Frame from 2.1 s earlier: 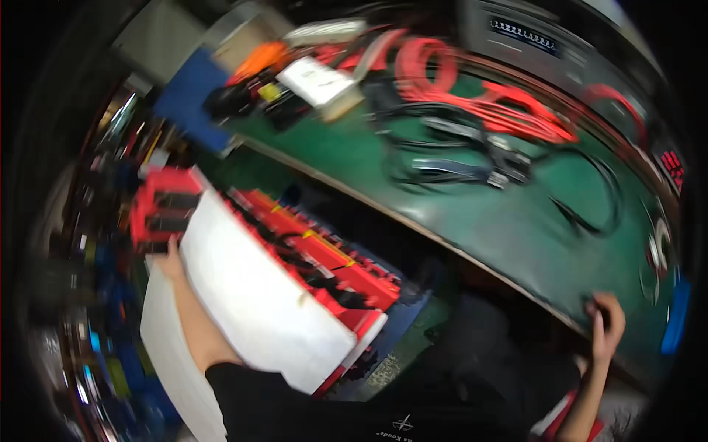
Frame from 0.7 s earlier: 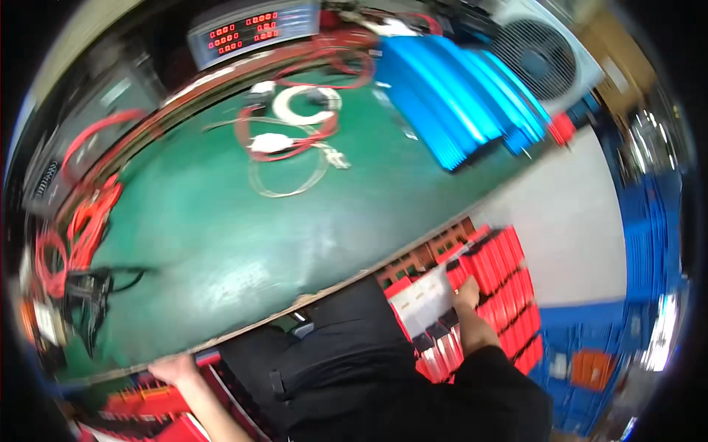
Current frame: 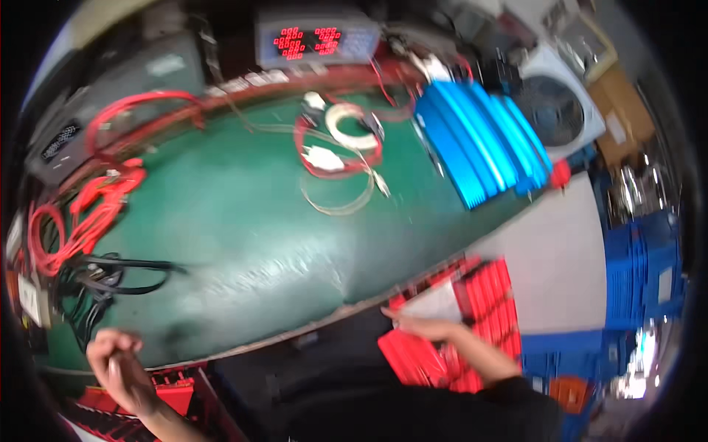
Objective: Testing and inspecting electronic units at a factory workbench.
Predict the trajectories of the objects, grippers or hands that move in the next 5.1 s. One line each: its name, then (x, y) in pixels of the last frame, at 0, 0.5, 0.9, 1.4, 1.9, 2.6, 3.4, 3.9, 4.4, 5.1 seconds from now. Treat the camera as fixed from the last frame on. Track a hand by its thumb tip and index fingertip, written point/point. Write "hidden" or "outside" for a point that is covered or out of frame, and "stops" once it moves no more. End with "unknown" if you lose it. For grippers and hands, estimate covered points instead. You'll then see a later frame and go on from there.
red power inverter: (415, 356) (419, 366) (415, 353) (408, 358) (357, 365) (347, 314) (301, 219) (202, 209) (208, 219) (208, 219)
left hand: (114, 367)/(115, 349) (327, 388)/(334, 379) (440, 338)/(422, 325) (404, 349)/(393, 324) (327, 386)/(309, 347) (286, 352)/(302, 308) (167, 168)/(164, 168) (184, 186)/(174, 182) (197, 195)/(183, 192) (186, 177)/(187, 182)
right hand: (396, 330)/(384, 311) (386, 351)/(386, 351) (354, 359)/(357, 353) (411, 368)/(444, 327) (370, 375)/(364, 334) (400, 386)/(367, 335) (365, 206)/(335, 196) (329, 224)/(336, 165) (343, 252)/(361, 186) (338, 240)/(342, 177)

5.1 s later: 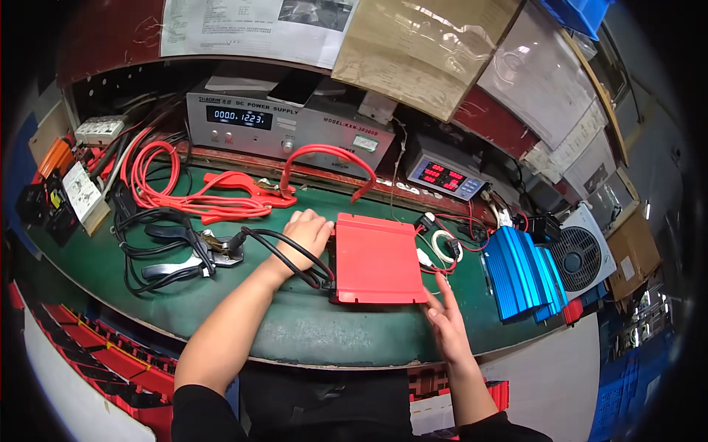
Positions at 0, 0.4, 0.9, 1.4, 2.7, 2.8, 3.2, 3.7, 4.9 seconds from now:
thick red jumper cable: (329, 149) (329, 149) (329, 149) (329, 149) (313, 147) (308, 147) (315, 144) hidden (319, 146)
left hand: (330, 226)/(321, 229) (324, 224)/(316, 230) (327, 229)/(319, 240) (327, 220)/(317, 228) (317, 229)/(312, 238) (317, 228)/(313, 237) (319, 242)/(316, 228) (321, 233)/(314, 232) (323, 235)/(317, 233)
right hand: (432, 308)/(439, 273) (420, 240)/(421, 217) (426, 315)/(436, 282) (382, 204)/(386, 197) (338, 205)/(341, 203) stops

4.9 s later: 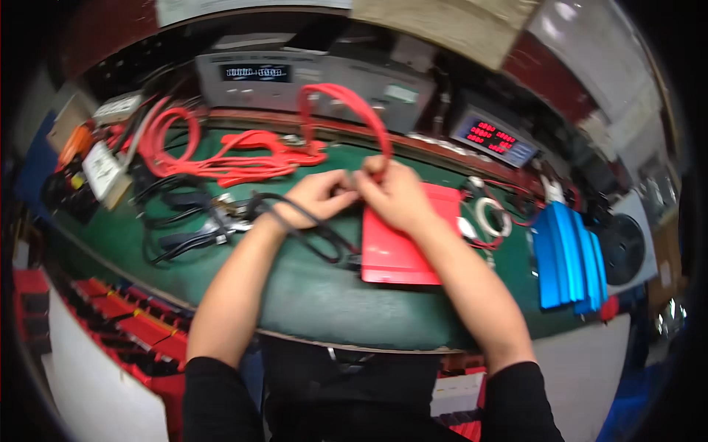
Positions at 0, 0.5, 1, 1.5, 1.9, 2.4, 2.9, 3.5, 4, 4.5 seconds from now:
red power inverter: (407, 236) (407, 236) (407, 236) (407, 236) (407, 236) (407, 236) (425, 229) stops
thick red jumper cable: (348, 97) (364, 93) (367, 92) (369, 105) stops
thick black jumper cable: (301, 219) (301, 219) (301, 219) (301, 219) (301, 219) (323, 218) (333, 168) stops
left hand: (357, 197)/(351, 194) (370, 203)/(359, 194) (371, 205)/(371, 188) (356, 203)/(348, 204) (392, 222)/(373, 234) (370, 208)/(366, 214) (373, 221)/(362, 230) (375, 223)/(355, 247) stops
right hand: (361, 176)/(372, 180) (374, 170)/(386, 181) (373, 170)/(386, 181) (411, 165)/(426, 131) (377, 320)/(378, 307) (368, 272)/(379, 247) (382, 217)/(383, 219) (384, 219)/(387, 225) (382, 218)/(385, 222) (386, 218)/(390, 222)

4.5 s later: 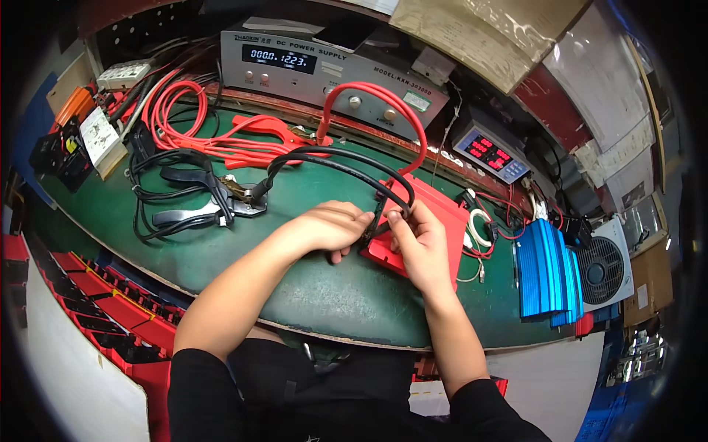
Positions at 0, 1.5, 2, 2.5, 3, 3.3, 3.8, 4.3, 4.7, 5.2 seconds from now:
thick black jumper cable: (344, 160) (336, 181) (329, 180) (320, 192) (310, 183) (304, 177) (293, 167) (301, 171) (323, 182) (381, 212)
left hand: (372, 214)/(354, 242) (360, 219)/(343, 237) (356, 224)/(350, 231) (316, 219)/(313, 219) (304, 229)/(309, 205) (280, 232)/(274, 213) (285, 217)/(294, 204) (290, 225)/(296, 213) (284, 221)/(287, 211) (430, 280)/(439, 254)
right hand: (387, 214)/(390, 219) (382, 221)/(388, 216) (371, 221)/(376, 214) (341, 217)/(344, 209) (287, 190)/(290, 178) (294, 198)/(300, 191) (313, 210)/(317, 207) (318, 214)/(323, 210) (335, 224)/(340, 213) (467, 254)/(473, 251)

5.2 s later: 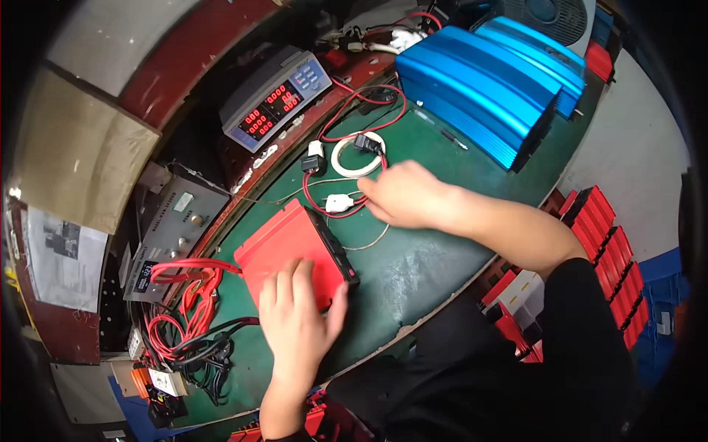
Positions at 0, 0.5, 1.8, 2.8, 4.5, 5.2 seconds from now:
thin beige USB test cable: (392, 208) (385, 218) (348, 255) stops
white plug with red wires: (338, 203) (338, 203) (338, 203) (337, 203) (346, 239) (349, 235)
left hand: (335, 288)/(309, 271) (344, 271)/(318, 234) (349, 272)/(315, 236) (350, 267)/(314, 235) (352, 276)/(314, 238) (330, 330)/(314, 316)
right hand: (373, 196)/(376, 183) (391, 210)/(379, 203) (366, 260)/(360, 247) (352, 217)/(348, 201) (366, 239)/(352, 234) (374, 113)/(368, 112)

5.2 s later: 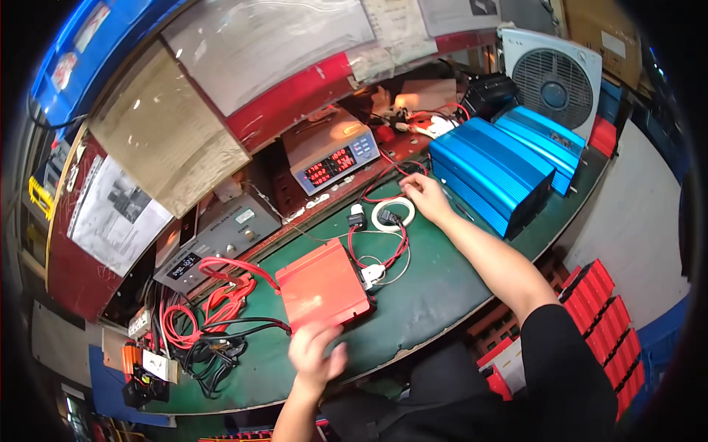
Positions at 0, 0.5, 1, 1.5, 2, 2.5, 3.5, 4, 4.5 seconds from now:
left hand: (342, 340)/(331, 328) (260, 256)/(271, 264) (253, 259)/(230, 256) (254, 256)/(231, 256) (254, 257)/(232, 255) (249, 255)/(225, 255) (252, 254)/(225, 256) (256, 254)/(227, 253) (258, 255)/(228, 254)
right hand: (407, 186)/(402, 184) (402, 172)/(408, 183) (396, 176)/(399, 192) (396, 178)/(399, 193) (396, 179)/(399, 194) stops

